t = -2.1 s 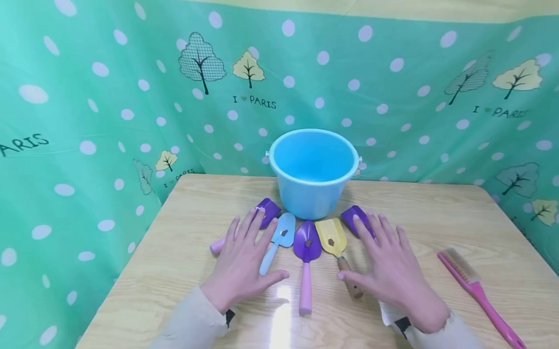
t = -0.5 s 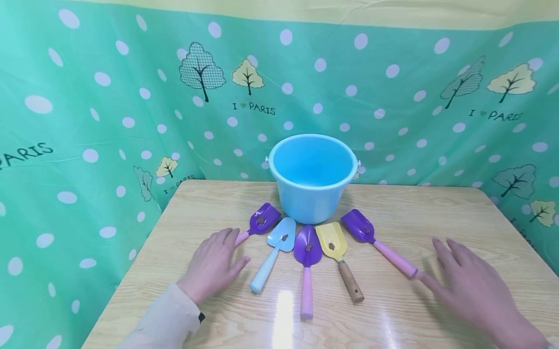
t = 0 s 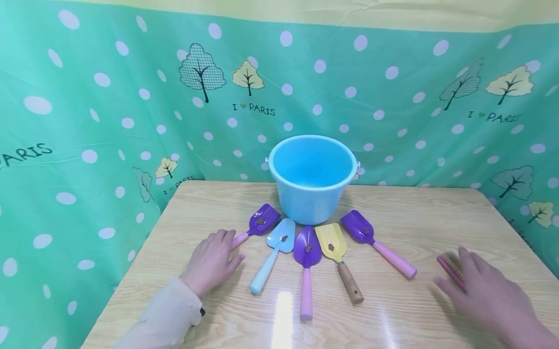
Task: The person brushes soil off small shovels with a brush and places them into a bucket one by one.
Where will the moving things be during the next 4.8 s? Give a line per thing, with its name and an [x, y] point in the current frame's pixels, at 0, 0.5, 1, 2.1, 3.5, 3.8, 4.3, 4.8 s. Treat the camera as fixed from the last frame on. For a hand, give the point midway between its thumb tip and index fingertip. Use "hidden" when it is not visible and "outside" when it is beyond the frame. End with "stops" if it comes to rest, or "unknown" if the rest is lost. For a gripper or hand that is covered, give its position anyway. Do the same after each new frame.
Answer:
pink cleaning brush: [454, 272] [454, 272] [468, 289] [466, 287] [447, 259] [431, 249] [404, 244] [375, 240]
right hand: [449, 267] [463, 291] [466, 305] [475, 306] [450, 267] [439, 260] [411, 256] [377, 249]

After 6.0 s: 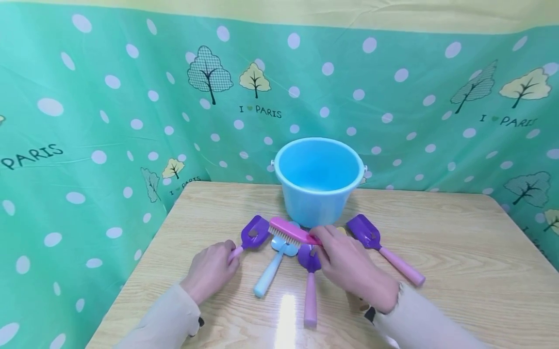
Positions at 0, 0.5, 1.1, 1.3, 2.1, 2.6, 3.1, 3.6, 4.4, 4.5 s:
purple shovel with pink handle: [242, 248] [240, 251] [241, 252] [241, 252] [239, 255] stops
pink cleaning brush: [308, 238] [281, 237] [273, 237] [271, 239] [272, 245] [277, 238] [280, 233] [283, 230] [262, 252] [263, 250]
left hand: [231, 258] [230, 263] [229, 265] [229, 265] [227, 267] stops
right hand: [309, 244] [279, 240] [269, 241] [267, 244] [269, 248] [273, 242] [280, 235] [278, 234] [259, 256] [261, 256]

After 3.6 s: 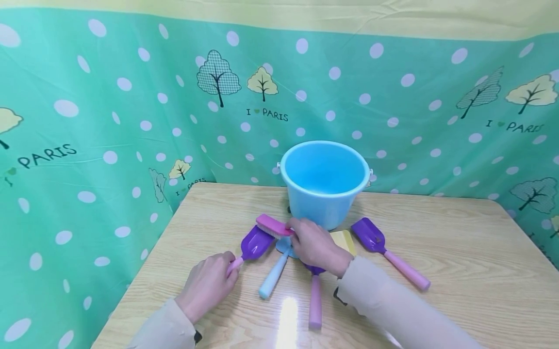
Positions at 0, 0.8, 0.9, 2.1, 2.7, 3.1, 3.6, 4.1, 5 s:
pink cleaning brush: [288, 232] [268, 253] [269, 251] [280, 240] [285, 235] [292, 229] stops
right hand: [284, 235] [265, 257] [267, 257] [276, 247] [281, 240] [290, 234] stops

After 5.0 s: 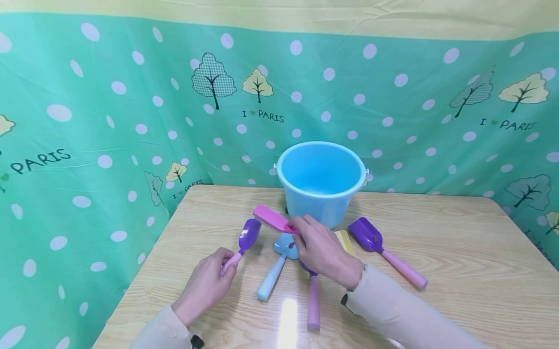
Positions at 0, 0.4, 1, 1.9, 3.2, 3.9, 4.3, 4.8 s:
pink cleaning brush: [290, 228] [290, 228] [291, 228] [288, 232] [271, 247] [279, 239] [282, 236] [286, 233]
right hand: [287, 232] [287, 231] [288, 232] [284, 236] [268, 252] [275, 244] [280, 241] [283, 238]

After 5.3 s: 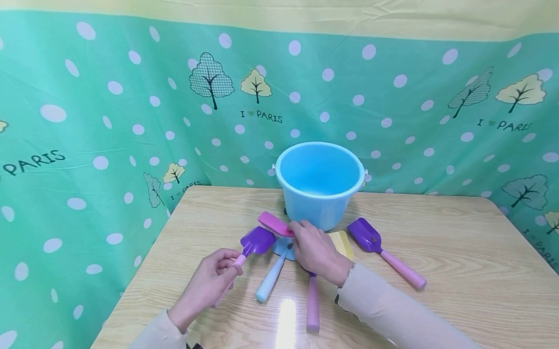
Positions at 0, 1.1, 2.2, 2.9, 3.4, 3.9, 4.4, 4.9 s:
purple shovel with pink handle: [244, 255] [245, 255] [245, 259] [243, 258] [242, 257] [240, 254] [239, 244] [241, 225]
pink cleaning brush: [289, 232] [269, 248] [282, 238] [293, 232] [301, 237] [317, 246] [333, 254] [348, 259]
left hand: [235, 266] [236, 265] [238, 270] [235, 268] [234, 267] [232, 263] [230, 250] [233, 231]
right hand: [286, 236] [266, 254] [279, 244] [290, 238] [300, 243] [316, 252] [332, 260] [348, 266]

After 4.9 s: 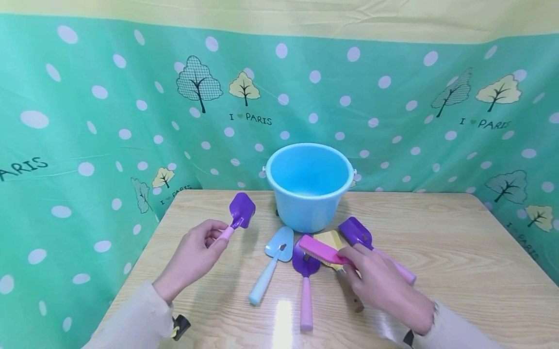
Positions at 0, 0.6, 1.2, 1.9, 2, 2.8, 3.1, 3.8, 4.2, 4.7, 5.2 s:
purple shovel with pink handle: [231, 228] [234, 196] [259, 181] [291, 179] [294, 180] [317, 183] hidden hidden hidden hidden hidden
pink cleaning brush: [339, 258] [349, 260] [356, 258] [356, 260] [356, 260] [360, 263] [365, 263] [364, 264] [362, 265] [363, 265] [368, 265]
left hand: [224, 234] [225, 205] [247, 189] [287, 182] [289, 183] [305, 185] [308, 188] [307, 187] [308, 190] [309, 191] [317, 186]
right hand: [339, 264] [351, 267] [357, 264] [357, 268] [357, 268] [363, 270] [366, 272] [366, 273] [364, 273] [365, 273] [369, 271]

